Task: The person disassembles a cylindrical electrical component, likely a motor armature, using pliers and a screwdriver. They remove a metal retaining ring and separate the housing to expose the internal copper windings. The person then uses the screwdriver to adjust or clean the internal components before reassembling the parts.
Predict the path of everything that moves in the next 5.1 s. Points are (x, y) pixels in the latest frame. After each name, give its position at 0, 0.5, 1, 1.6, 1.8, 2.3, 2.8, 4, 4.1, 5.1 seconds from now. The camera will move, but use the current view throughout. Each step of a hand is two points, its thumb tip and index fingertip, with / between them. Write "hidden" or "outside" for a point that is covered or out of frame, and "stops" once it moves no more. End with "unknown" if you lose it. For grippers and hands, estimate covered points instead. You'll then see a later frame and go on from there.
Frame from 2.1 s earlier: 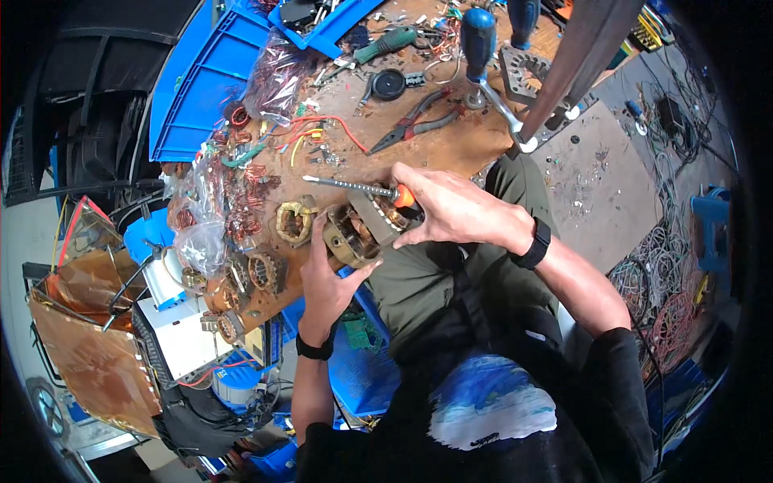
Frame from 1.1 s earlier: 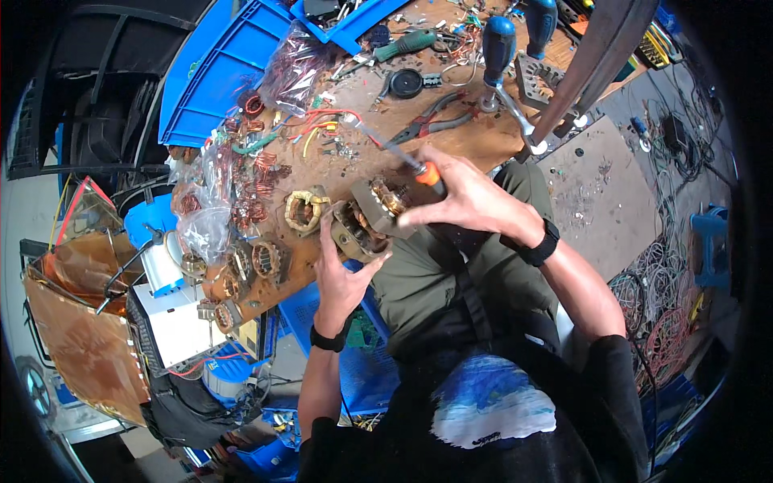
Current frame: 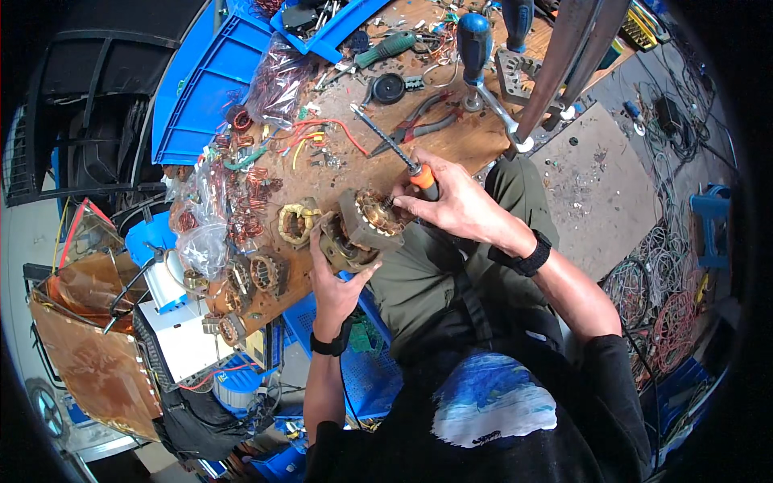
electric motor assembly with copper windings: (361, 228) (359, 230) (358, 229) (356, 229) (357, 229) (360, 228) (361, 227) (366, 223) (367, 223) (371, 216)
orange and black screwdriver: (420, 175) (421, 181) (440, 183) (450, 193) (451, 194) (452, 193) (454, 193) (456, 191) (457, 191) (433, 178)
left hand: (377, 263)/(315, 221) (376, 266)/(316, 225) (376, 264)/(314, 227) (375, 265)/(313, 228) (376, 265)/(313, 228) (370, 264)/(314, 225) (373, 264)/(315, 223) (384, 256)/(317, 225) (385, 255)/(317, 225) (399, 246)/(328, 226)
right hand: (400, 202)/(409, 185) (401, 207)/(406, 190) (417, 202)/(432, 189) (426, 211)/(441, 201) (429, 212)/(444, 205) (429, 210)/(445, 205) (431, 211)/(448, 204) (429, 211)/(443, 202) (428, 211)/(443, 201) (404, 212)/(431, 186)

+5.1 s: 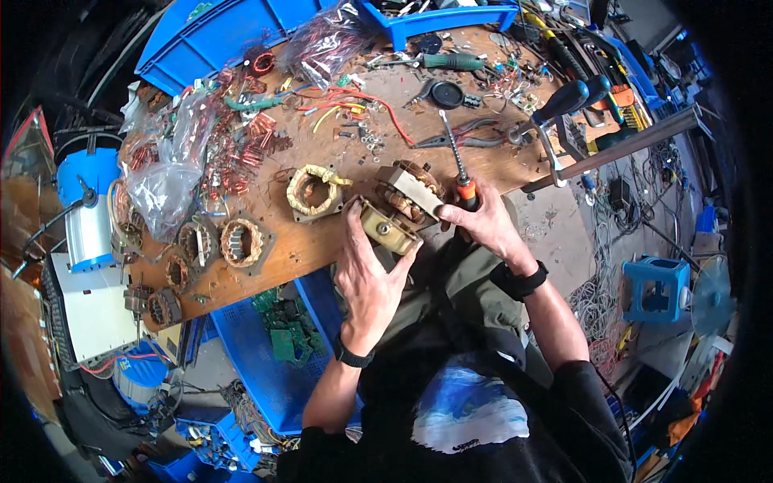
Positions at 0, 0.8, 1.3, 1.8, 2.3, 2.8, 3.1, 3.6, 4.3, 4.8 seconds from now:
electric motor assembly with copper windings: (401, 206) (377, 218) (373, 216) (382, 207) (374, 213) stops
orange and black screwdriver: (465, 188) (496, 242) (504, 250) (492, 217) (508, 181) (471, 267) (464, 253) (460, 255) (474, 250) (448, 256)
left hand: (415, 245)/(352, 203) (399, 254)/(331, 213) (397, 251)/(328, 215) (404, 245)/(332, 203) (398, 250)/(329, 208) stops
right hand: (434, 211)/(451, 196) (507, 250)/(490, 237) (526, 259)/(538, 249) (504, 240)/(486, 189) (494, 203)/(498, 144) (482, 287)/(479, 254) (472, 280)/(470, 239) (472, 277)/(466, 244) (474, 267)/(477, 236) (455, 280)/(452, 246)

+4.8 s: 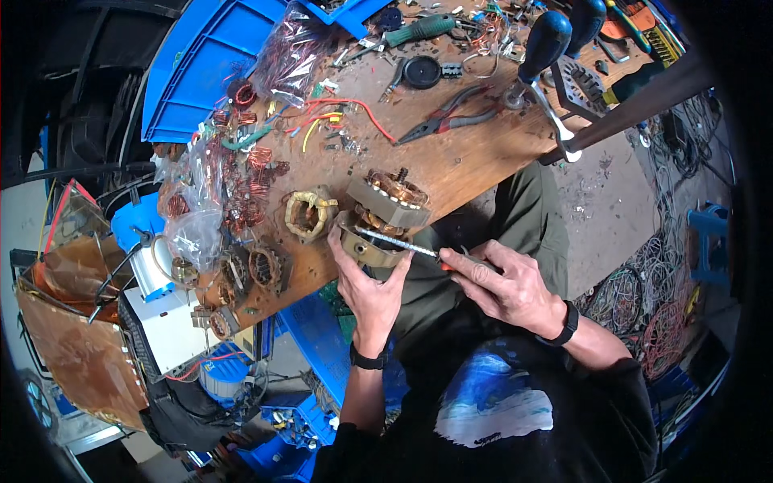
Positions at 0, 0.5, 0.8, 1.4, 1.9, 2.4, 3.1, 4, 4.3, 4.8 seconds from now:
orange and black screwdriver: (447, 258) (447, 255) (440, 254) (447, 257) (448, 265) (440, 255) (438, 253) (484, 268) (477, 263) (444, 254)
right hand: (462, 280)/(444, 251) (461, 277)/(444, 244) (460, 277)/(440, 244) (463, 280)/(447, 243) (464, 283)/(446, 249) (461, 282)/(438, 248) (458, 278)/(436, 243) (497, 285)/(481, 258) (491, 281)/(474, 253) (464, 284)/(433, 249)

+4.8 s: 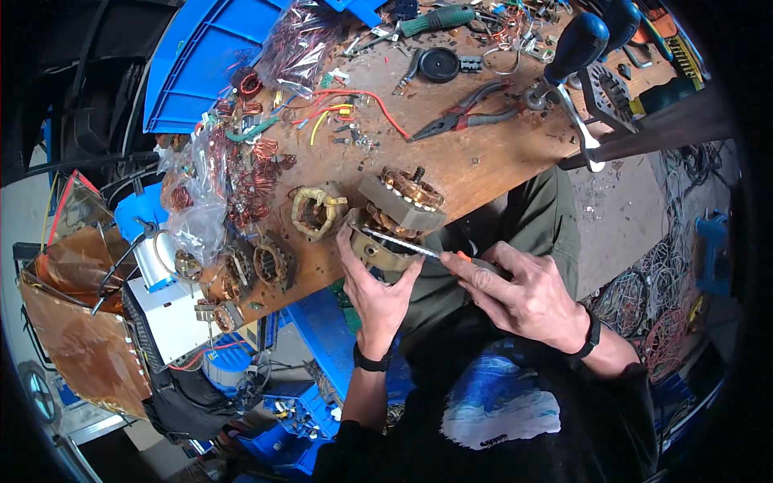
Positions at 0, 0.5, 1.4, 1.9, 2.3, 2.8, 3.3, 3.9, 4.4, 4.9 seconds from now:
right hand: (477, 290)/(447, 255) (474, 290)/(445, 253) (470, 288)/(437, 250) (469, 294)/(437, 254) (471, 290)/(444, 246) (463, 290)/(438, 248) (478, 297)/(441, 261) (467, 287)/(438, 244) (464, 296)/(437, 255) (491, 291)/(464, 257)

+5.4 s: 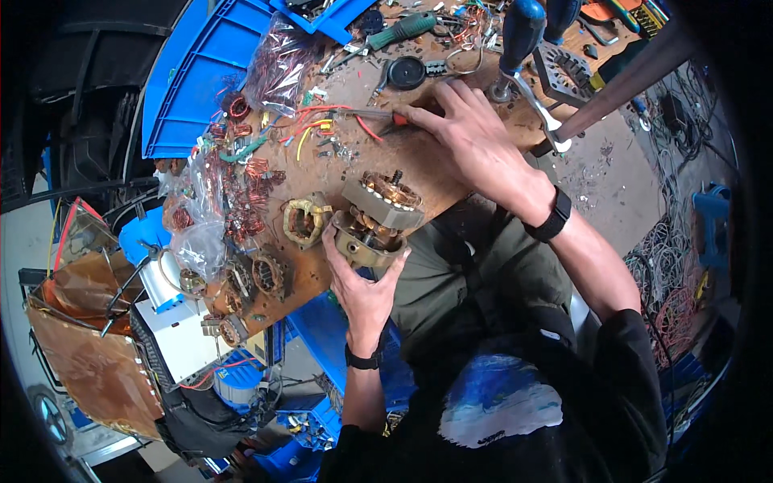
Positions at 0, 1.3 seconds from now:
orange and black screwdriver: (400, 117) (393, 169)
right hand: (439, 135)/(410, 105) (411, 282)/(379, 244)

